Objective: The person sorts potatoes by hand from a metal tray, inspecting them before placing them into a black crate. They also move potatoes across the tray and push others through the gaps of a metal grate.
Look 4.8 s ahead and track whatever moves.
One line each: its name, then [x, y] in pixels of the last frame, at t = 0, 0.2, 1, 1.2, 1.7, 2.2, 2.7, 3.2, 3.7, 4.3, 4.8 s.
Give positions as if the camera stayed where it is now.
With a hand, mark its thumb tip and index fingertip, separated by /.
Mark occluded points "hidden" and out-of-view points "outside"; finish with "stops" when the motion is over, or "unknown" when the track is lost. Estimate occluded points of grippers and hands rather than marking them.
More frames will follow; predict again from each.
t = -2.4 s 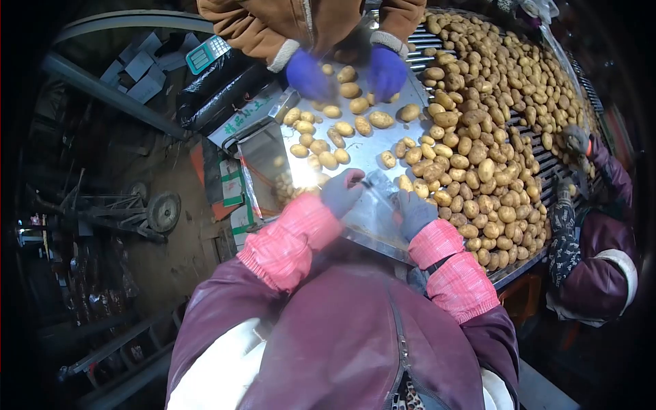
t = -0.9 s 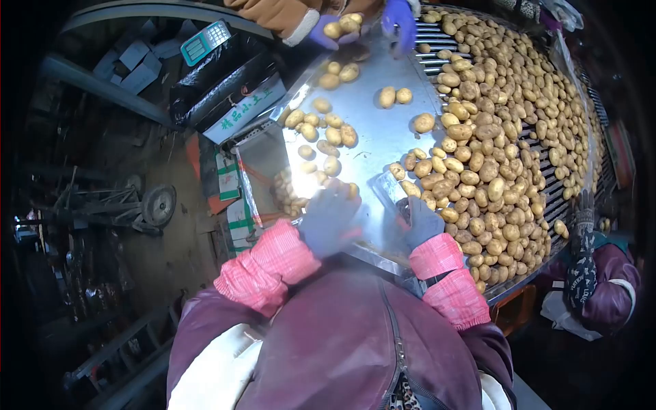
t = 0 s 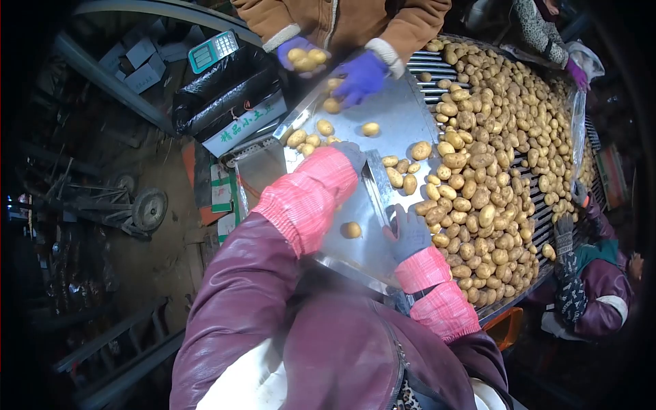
flat metal divider bar: [377, 195] [380, 191] [339, 164] [339, 169] [329, 163] [320, 176] [320, 152] [316, 160] [309, 163] stops
cluster of small potatoes: [311, 139] [311, 139] [309, 180] [307, 183] [299, 183] [294, 187] [293, 168] stops
single round potato: hidden hidden [263, 260] [257, 264] [260, 273] [257, 275] hidden hidden hidden hidden hidden
left hand: [356, 171]/[357, 161] [359, 170]/[358, 157] [254, 242]/[270, 244] [251, 246]/[265, 248] [252, 258]/[266, 259] [251, 256]/[262, 257] [318, 205]/[328, 193] [316, 223]/[330, 206] [322, 209]/[330, 195] [368, 248]/[379, 238] [375, 241]/[381, 227]
right hand: [386, 231]/[396, 208] [386, 231]/[395, 205] [340, 197]/[348, 166] [344, 218]/[356, 183] [322, 215]/[334, 183] [331, 243]/[339, 226] [316, 246]/[320, 230] [324, 259]/[328, 241] [305, 205]/[314, 177] [428, 262]/[448, 233] [402, 221]/[405, 204]

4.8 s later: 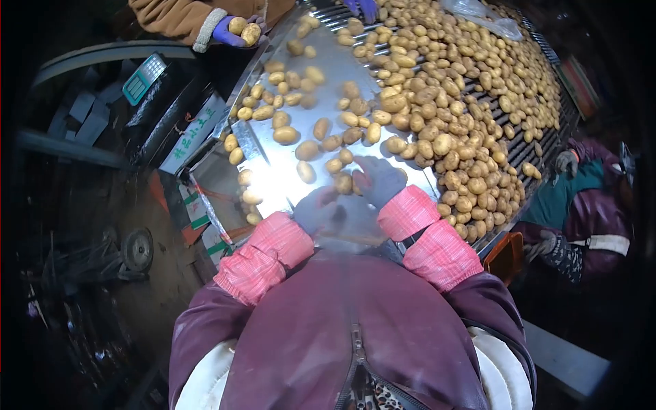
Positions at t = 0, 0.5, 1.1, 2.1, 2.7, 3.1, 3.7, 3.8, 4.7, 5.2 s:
handful of round potatoes: hidden hidden [271, 207] [296, 213] [299, 216] [289, 242] [306, 221] [306, 217] [303, 204] [295, 206]
left hand: [338, 206]/[341, 191] [327, 199]/[328, 194] [261, 188]/[279, 178] [274, 189]/[297, 192] [282, 187]/[305, 195] [273, 213]/[300, 216] [295, 195]/[315, 188] [292, 189]/[317, 183] [278, 179]/[308, 175] [270, 182]/[298, 176]
right hand: [357, 178]/[354, 160] [290, 145]/[278, 135] [263, 141]/[253, 124] [351, 147]/[351, 125] [375, 184]/[373, 160] [301, 181]/[288, 173] [364, 165]/[363, 149] [357, 169]/[355, 149] [397, 142]/[391, 125] [383, 156]/[376, 140]

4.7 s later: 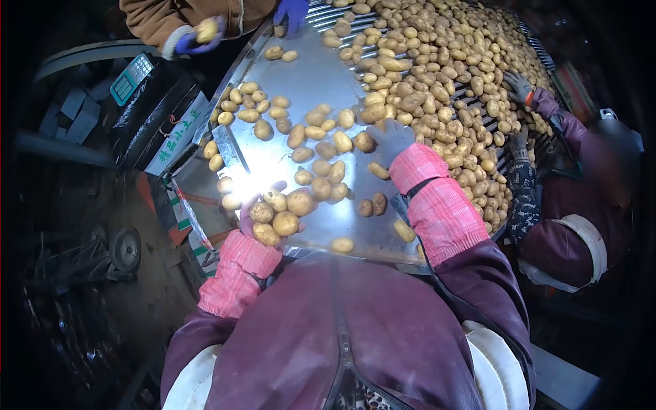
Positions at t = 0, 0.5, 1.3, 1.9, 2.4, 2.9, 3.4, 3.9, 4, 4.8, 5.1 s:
handful of round potatoes: [279, 214] [271, 217] [276, 219] [293, 227] [392, 288] [439, 375] hidden hidden hidden hidden hidden
handful of three potatoes: hidden hidden [366, 187] [386, 213] [427, 298] [423, 380] hidden hidden hidden hidden hidden
left hand: [254, 189]/[285, 185] [246, 192]/[276, 186] [257, 191]/[287, 188] [278, 194]/[313, 196] [408, 260]/[414, 275] [458, 368]/[445, 378] [439, 331]/[439, 328] [338, 247]/[341, 240] [333, 244]/[338, 235] [336, 252]/[337, 243] [335, 242]/[334, 234]
right hand: [380, 150]/[374, 132] [364, 164]/[358, 148] [368, 195]/[372, 170] [414, 189]/[375, 194] [443, 287]/[429, 282] [428, 376]/[430, 372] [430, 359]/[432, 354] [379, 228]/[380, 215] [373, 227]/[373, 214] [396, 288]/[396, 286] [395, 237]/[396, 231]

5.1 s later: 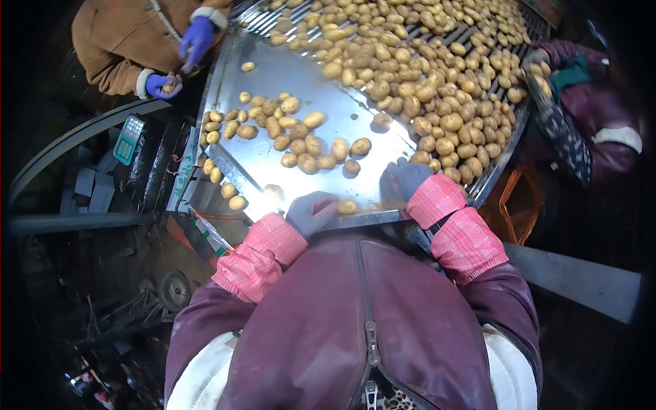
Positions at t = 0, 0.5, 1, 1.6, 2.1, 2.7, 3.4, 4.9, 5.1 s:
handful of mixed potatoes: hidden [300, 197] [295, 200] [282, 198] [270, 195] [291, 218] [293, 220] [367, 247] [426, 282]
left hand: [336, 206]/[335, 201] [305, 188]/[313, 181] [285, 175]/[305, 173] [266, 173]/[294, 170] [262, 174]/[280, 161] [279, 190]/[307, 186] [276, 198]/[307, 184] [375, 214]/[390, 223] [450, 261]/[447, 274]
right hand: [395, 183]/[397, 177] [351, 159]/[352, 145] [303, 153]/[301, 141] [313, 128]/[302, 116] [293, 140]/[285, 133] [306, 162]/[296, 151] [391, 136]/[390, 126] [406, 226]/[396, 206] [439, 262]/[433, 246]

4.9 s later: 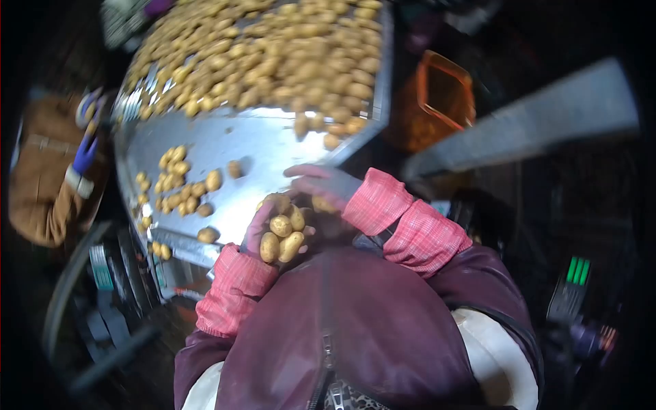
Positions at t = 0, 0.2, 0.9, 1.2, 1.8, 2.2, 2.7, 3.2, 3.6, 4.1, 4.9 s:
handful of mixed potatoes: [282, 232] [361, 227] [485, 253] hidden hidden hidden hidden hidden hidden hidden hidden
handful of large potatoes: hidden hidden hidden hidden hidden hidden hidden [284, 115] [241, 186] [247, 206] [204, 230]
left hand: [265, 199]/[293, 196] [368, 192]/[386, 205] [498, 241]/[491, 240] [419, 207]/[416, 184] [279, 225]/[271, 201] [275, 224]/[270, 198] [271, 216]/[267, 202] [261, 209]/[255, 194] [219, 172]/[241, 164] [239, 179]/[253, 167] [178, 219]/[195, 195]
right hand: [297, 189]/[285, 178] [366, 200]/[354, 189] [490, 260]/[480, 253] [458, 192]/[460, 178] [317, 122]/[331, 95] [252, 154]/[261, 134] [312, 94]/[305, 76] [283, 110]/[276, 102] [256, 144]/[247, 134] [324, 112]/[330, 98] [216, 185]/[211, 171]

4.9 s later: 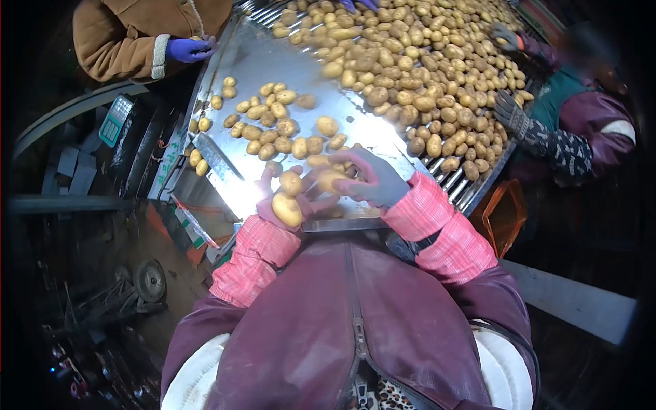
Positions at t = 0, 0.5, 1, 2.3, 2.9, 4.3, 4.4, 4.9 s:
handful of large potatoes: [289, 200] [283, 206] [287, 203] [280, 200] [316, 173] [249, 208] [243, 209] [239, 201]
left hand: [267, 169]/[305, 164] [254, 176]/[288, 166] [253, 181]/[292, 171] [261, 190]/[286, 172] [274, 146]/[308, 136] [209, 193]/[246, 176] [203, 197]/[241, 179] [201, 187]/[232, 167]
right hand: [342, 180]/[340, 159] [313, 146]/[306, 132] [351, 196]/[345, 171] [318, 168]/[309, 143] [405, 117]/[412, 89] [358, 154]/[372, 133] [353, 150]/[365, 130] [326, 151]/[331, 138]

